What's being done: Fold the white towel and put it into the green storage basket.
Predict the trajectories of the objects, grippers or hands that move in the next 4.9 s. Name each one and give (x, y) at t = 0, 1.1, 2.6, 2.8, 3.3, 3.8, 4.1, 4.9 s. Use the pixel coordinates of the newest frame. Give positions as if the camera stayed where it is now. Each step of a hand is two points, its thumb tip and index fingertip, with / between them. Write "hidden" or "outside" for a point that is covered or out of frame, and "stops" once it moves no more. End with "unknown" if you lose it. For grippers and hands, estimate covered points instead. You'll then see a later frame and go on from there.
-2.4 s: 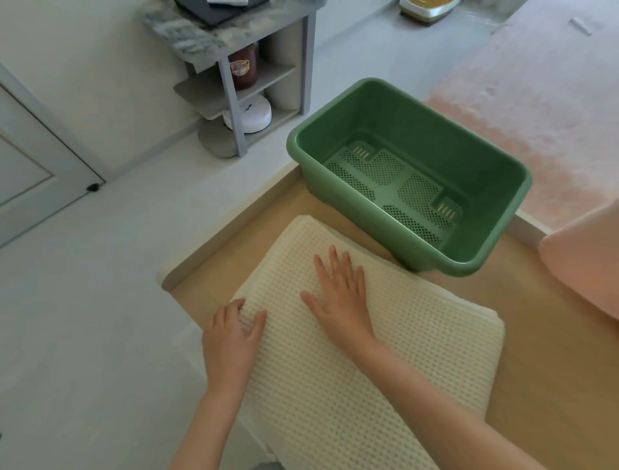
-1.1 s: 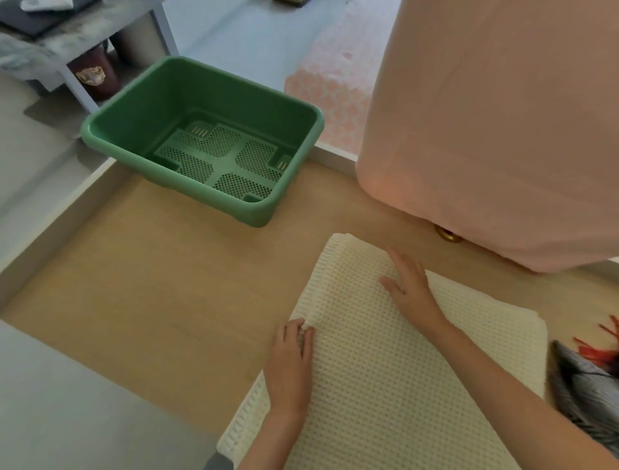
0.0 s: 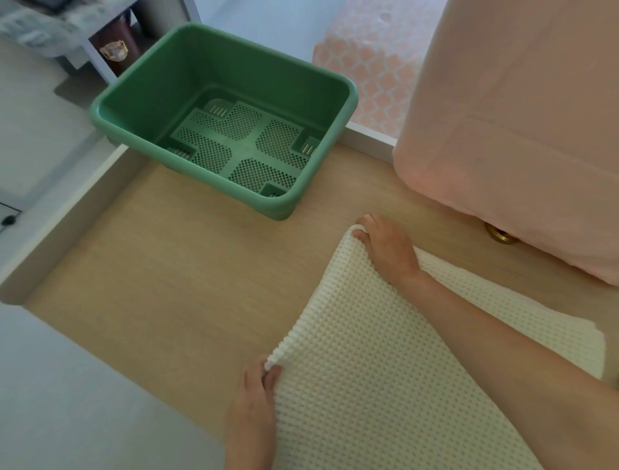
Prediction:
white waffle-knit towel: (411, 373) (425, 390) (412, 378) (411, 386) (394, 378) (401, 384) (436, 411) (360, 373)
left hand: (276, 363)/(270, 361) (281, 363)/(265, 343) (380, 380)/(371, 335) (395, 375)/(379, 335) outside outside outside (311, 387)/(287, 364)
right hand: (355, 229)/(361, 230) (471, 394)/(502, 354) (528, 447)/(547, 446) (542, 444)/(557, 440) (542, 433)/(563, 410) (552, 360)/(560, 345) (570, 326)/(578, 309) (356, 265)/(380, 239)

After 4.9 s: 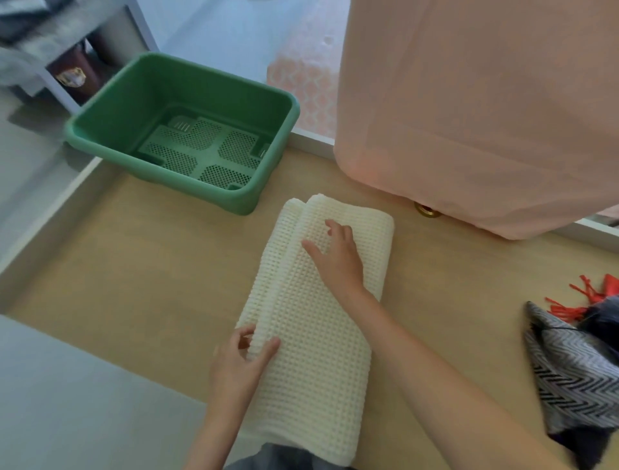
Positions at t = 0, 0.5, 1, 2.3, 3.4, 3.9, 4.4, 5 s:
white waffle-knit towel: (319, 325) (302, 311) (302, 306) (336, 313) (333, 319) (342, 252) (353, 225) (351, 226)
left hand: (280, 339)/(259, 327) (246, 335)/(246, 330) (265, 288)/(248, 279) (290, 348)/(279, 326) (280, 411)/(293, 366) (307, 186)/(288, 184) (324, 182)/(292, 157) (326, 242)/(321, 222)
right hand: (309, 239)/(327, 218) (286, 218)/(272, 215) (351, 226)/(366, 229) (355, 400)/(371, 368) (369, 410)/(366, 369) (400, 210)/(389, 225) (413, 186)/(398, 194) (405, 221)/(394, 221)

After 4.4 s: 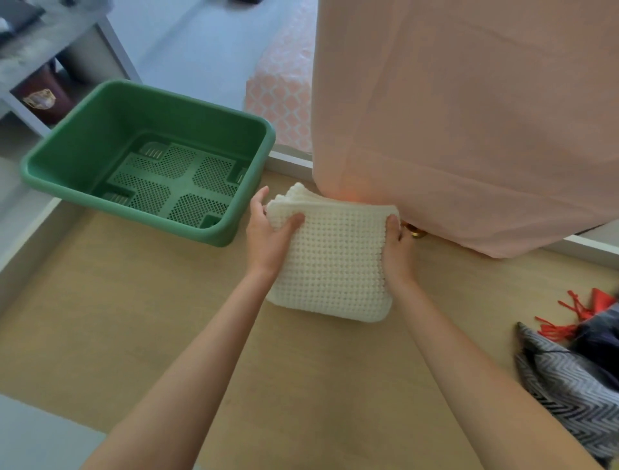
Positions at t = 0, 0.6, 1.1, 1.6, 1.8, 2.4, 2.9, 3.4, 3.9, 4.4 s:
white waffle-knit towel: (335, 257) (333, 263) (334, 279) (335, 297) (334, 297) (331, 305) (231, 193) (146, 133) (168, 173) (173, 175)
left hand: (302, 215)/(267, 188) (305, 282)/(301, 255) (300, 282)/(276, 262) (301, 296)/(259, 267) (301, 304)/(259, 266) (295, 302)/(291, 296) (64, 197)/(101, 171) (42, 85)/(34, 91) (92, 139)/(67, 129) (99, 148)/(85, 149)
right hand: (395, 214)/(381, 220) (389, 249)/(377, 249) (383, 292)/(395, 266) (387, 305)/(387, 289) (382, 304)/(382, 294) (370, 307)/(369, 301) (253, 178)/(274, 155) (140, 104)/(197, 105) (149, 161)/(206, 149) (150, 165)/(197, 142)

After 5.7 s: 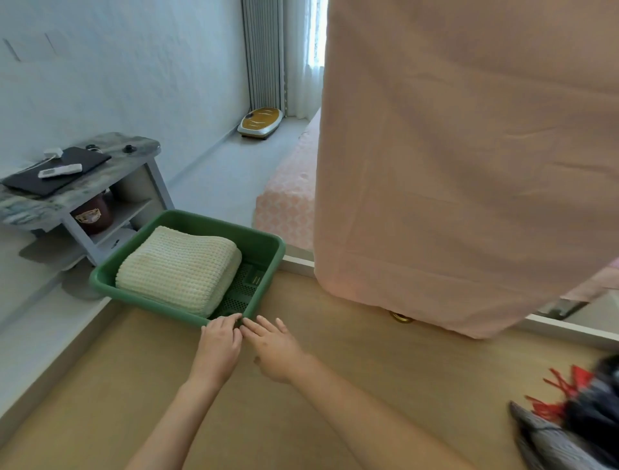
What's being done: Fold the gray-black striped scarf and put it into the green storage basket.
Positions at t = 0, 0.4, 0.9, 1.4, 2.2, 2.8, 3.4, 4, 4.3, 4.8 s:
gray-black herringbone striped scarf: (571, 436) (571, 436) outside outside outside outside outside outside (246, 467) (130, 440)
left hand: (235, 329)/(237, 315) (299, 349)/(309, 330) outside/(473, 469) (458, 440)/(442, 437) (357, 437)/(325, 424) outside (290, 435)/(292, 438) outside/(212, 446) outside/(203, 450) outside
right hand: (260, 349)/(244, 318) (360, 402)/(352, 369) outside outside/(503, 458) (434, 431)/(434, 402) outside (355, 397)/(355, 402) (302, 402)/(304, 368) (263, 418)/(267, 382) (159, 420)/(164, 361)

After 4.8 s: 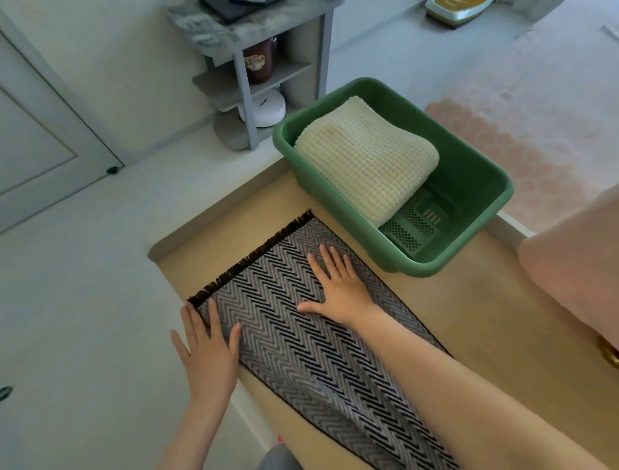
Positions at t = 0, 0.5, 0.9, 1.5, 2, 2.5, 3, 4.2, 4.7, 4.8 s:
gray-black herringbone striped scarf: (324, 354) (308, 324) (338, 336) (383, 367) (415, 391) (444, 416) (456, 438) outside outside outside
left hand: (236, 320)/(208, 298) (207, 276)/(182, 258) (338, 401)/(348, 385) outside/(354, 442) outside outside outside outside outside outside
right hand: (296, 304)/(311, 250) (271, 262)/(288, 216) (400, 360)/(404, 330) (464, 380)/(468, 337) (527, 467)/(536, 433) outside (612, 464)/(608, 458) outside outside outside

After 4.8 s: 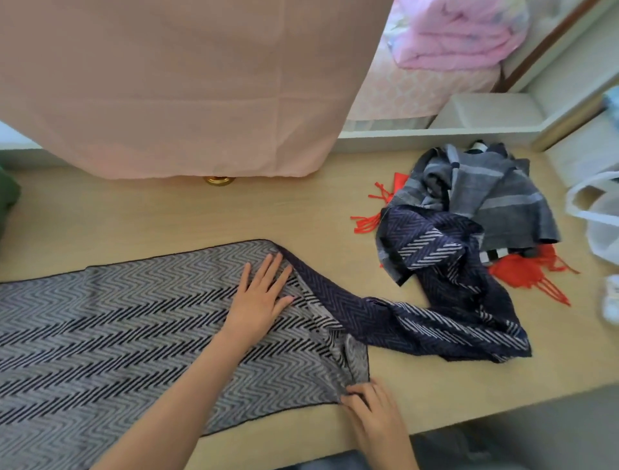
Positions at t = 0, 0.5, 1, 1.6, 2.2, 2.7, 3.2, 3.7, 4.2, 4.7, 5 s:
gray-black herringbone striped scarf: (285, 329) (290, 326) (324, 324) (343, 315) (361, 323) (392, 333) (361, 329) (352, 330) (346, 336) (394, 326) (456, 323)
left hand: (293, 294)/(288, 262) (359, 336)/(371, 313) (371, 258)/(369, 269) (381, 244)/(375, 250) (435, 318)/(453, 298) (456, 276)/(465, 276) (380, 269)/(403, 269) (380, 275)/(386, 260) (394, 273)/(384, 253) (437, 253)/(441, 254) (545, 244)/(553, 214)
right hand: (349, 391)/(346, 398) (409, 359)/(417, 335) (454, 270)/(456, 268) (392, 338)/(395, 345) (514, 345)/(537, 347) (523, 280)/(525, 274) (489, 281)/(480, 285) (409, 292)/(400, 286) (397, 297)/(413, 293) (528, 313)/(531, 314) outside

